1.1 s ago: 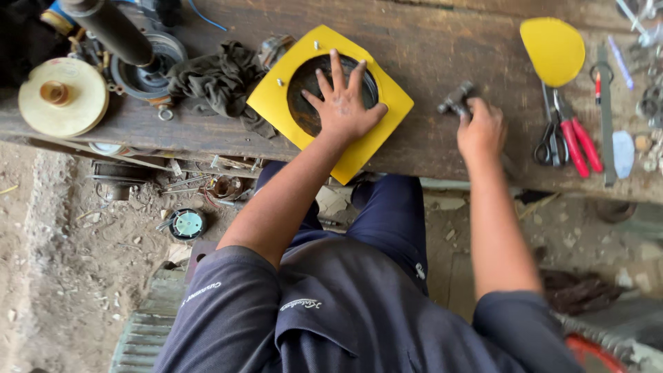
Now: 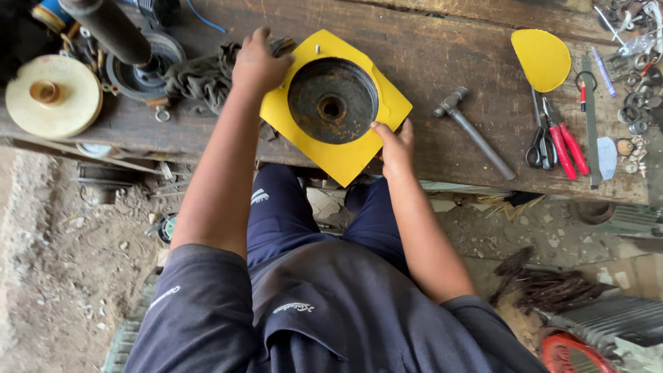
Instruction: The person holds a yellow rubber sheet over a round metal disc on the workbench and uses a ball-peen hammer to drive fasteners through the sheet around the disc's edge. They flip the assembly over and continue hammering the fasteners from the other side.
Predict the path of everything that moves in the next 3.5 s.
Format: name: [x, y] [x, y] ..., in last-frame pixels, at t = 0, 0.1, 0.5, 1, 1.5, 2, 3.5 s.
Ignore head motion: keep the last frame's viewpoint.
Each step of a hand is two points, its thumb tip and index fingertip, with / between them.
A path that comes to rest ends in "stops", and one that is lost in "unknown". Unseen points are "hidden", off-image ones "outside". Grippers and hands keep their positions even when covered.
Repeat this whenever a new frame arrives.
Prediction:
yellow rubber sheet on round metal disc: [333, 104] [332, 105] [352, 122] [356, 126] [355, 126] [354, 130] [355, 124]
ball-peen hammer: [472, 131] [472, 131] [472, 131] [472, 131] [472, 131] [472, 131] [442, 150]
left hand: [296, 53]/[267, 20] [285, 52]/[271, 28] [290, 85]/[278, 74] [296, 85]/[270, 54] [392, 148]/[399, 115] [390, 172]/[403, 118] [400, 150]/[395, 101]
right hand: [372, 114]/[385, 103] [370, 114]/[385, 102] [395, 123]/[405, 105] [402, 124]/[412, 107] [399, 130]/[407, 115] [395, 139]/[406, 125] [442, 151]/[448, 136]

